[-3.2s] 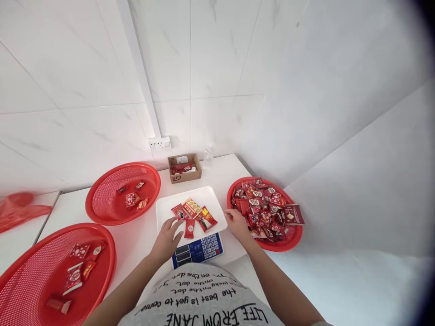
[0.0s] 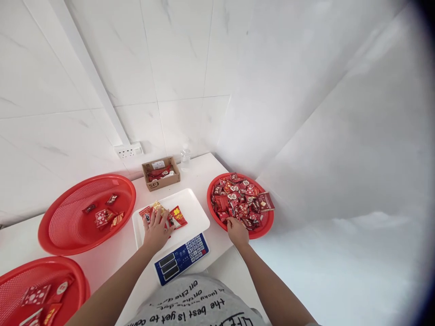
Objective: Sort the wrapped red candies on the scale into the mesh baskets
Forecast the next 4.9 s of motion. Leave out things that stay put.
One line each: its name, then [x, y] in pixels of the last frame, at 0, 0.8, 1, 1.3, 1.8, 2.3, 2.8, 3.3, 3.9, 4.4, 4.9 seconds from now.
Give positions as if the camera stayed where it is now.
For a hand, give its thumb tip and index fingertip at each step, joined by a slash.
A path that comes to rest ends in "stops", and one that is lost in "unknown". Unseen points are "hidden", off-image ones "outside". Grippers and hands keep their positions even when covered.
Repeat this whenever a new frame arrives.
small bunch of red candy packets: hidden hidden hidden hidden hidden [241, 203] [197, 234] [181, 238] stops
left hand: [172, 225]/[167, 211] [173, 241]/[172, 225] [178, 238]/[175, 224] [181, 234]/[178, 220] [183, 238]/[180, 225] [180, 241]/[178, 228] [201, 235]/[202, 230] [186, 235]/[185, 236] [183, 235]/[183, 237] [185, 235]/[185, 236] [186, 238]/[184, 241]
right hand: [230, 222]/[226, 220] [222, 208]/[222, 199] [217, 207]/[216, 197] [235, 214]/[232, 209] [218, 211]/[219, 201] [238, 204]/[238, 201] [199, 241]/[198, 241] unknown

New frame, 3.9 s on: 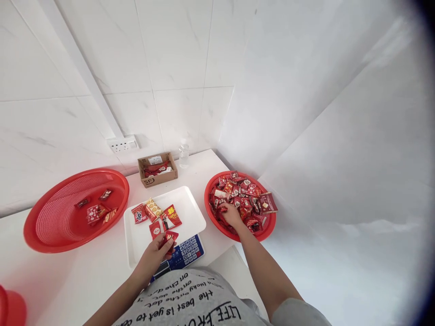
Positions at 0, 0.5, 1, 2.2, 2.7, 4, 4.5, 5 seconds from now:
right hand: [223, 211]/[219, 206] [240, 204]/[242, 198] [245, 200]/[245, 198] [244, 202]/[242, 199] [217, 217]/[214, 213] [234, 206]/[236, 197] [239, 203]/[237, 198] [227, 212]/[226, 209]

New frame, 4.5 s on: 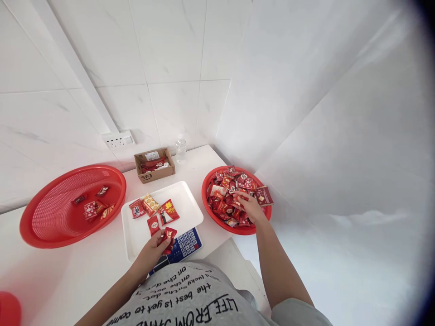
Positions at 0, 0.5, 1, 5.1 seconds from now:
left hand: [173, 236]/[172, 234] [173, 237]/[173, 235] [173, 238]/[173, 235] [124, 217]/[123, 210]
right hand: [236, 197]/[234, 192] [225, 206]/[223, 203] [217, 207]/[218, 205] [216, 207]/[217, 211]

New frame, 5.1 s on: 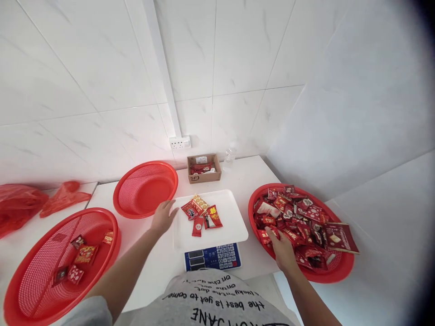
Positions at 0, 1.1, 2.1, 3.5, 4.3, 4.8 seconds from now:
red and yellow snack packet: [213, 217] [213, 217] [213, 217] [211, 216] [190, 206] [165, 187]
gold patterned snack packet: [199, 204] [203, 208] [154, 191] stops
red packet with round white logo: [198, 226] [198, 226] [201, 223] [160, 181] stops
red candy with white lettering: hidden hidden hidden [231, 241] [232, 241] [217, 226]
left hand: [176, 208]/[175, 201] [192, 212]/[207, 202] [200, 228]/[201, 217] [212, 218]/[213, 219] [188, 203]/[191, 206] [218, 225]/[216, 224]
right hand: [266, 227]/[267, 232] [267, 228]/[268, 233] [249, 226]/[247, 224] [219, 222]/[222, 226] [225, 221]/[223, 224] [222, 224]/[219, 213]

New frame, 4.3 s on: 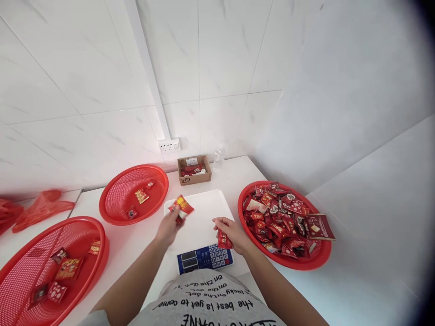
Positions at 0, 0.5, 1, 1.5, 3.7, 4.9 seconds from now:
red and yellow snack packet: [181, 207] [155, 190] stops
red candy with white lettering: [223, 239] [207, 226] [196, 213] [192, 209] stops
orange-red wrapped candy: hidden [215, 223] [221, 231] [209, 232] [196, 221] [196, 221]
left hand: [179, 205]/[182, 208] [209, 225]/[208, 223] [196, 215]/[192, 212] [213, 231]/[214, 236] [198, 240]/[200, 232] [199, 240]/[201, 233]
right hand: [215, 220]/[214, 223] [212, 223]/[210, 213] [217, 229]/[217, 220] [207, 234]/[209, 219] [247, 226]/[246, 222] [250, 227]/[249, 227]

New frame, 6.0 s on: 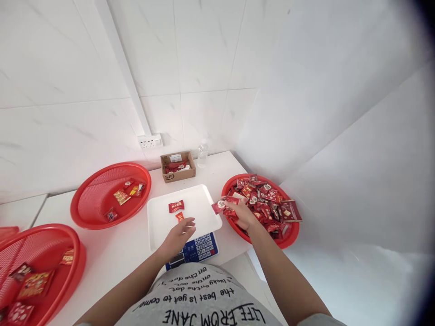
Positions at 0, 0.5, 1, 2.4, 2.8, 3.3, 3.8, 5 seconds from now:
dark red packet with white emblem: [220, 206] [189, 214] [190, 208] stops
dark red packet with white emblem: hidden [209, 219] [203, 224] [165, 221] [172, 222] [172, 221] [176, 216] [175, 220]
handful of red wrapped candies: [230, 208] [217, 222] [212, 227] [202, 236] [203, 237] [203, 237] [203, 236] [196, 239]
left hand: [194, 227]/[196, 220] [186, 217]/[187, 209] [183, 218]/[189, 208] [163, 219]/[161, 219] [175, 225]/[177, 219] [182, 234]/[185, 223] [186, 235]/[187, 220] [196, 235]/[196, 239]
right hand: [224, 202]/[221, 199] [209, 215]/[209, 213] [204, 220]/[203, 216] [197, 228]/[193, 228] [197, 229]/[193, 229] [197, 229]/[193, 229] [197, 229]/[193, 229] [192, 241]/[192, 222]

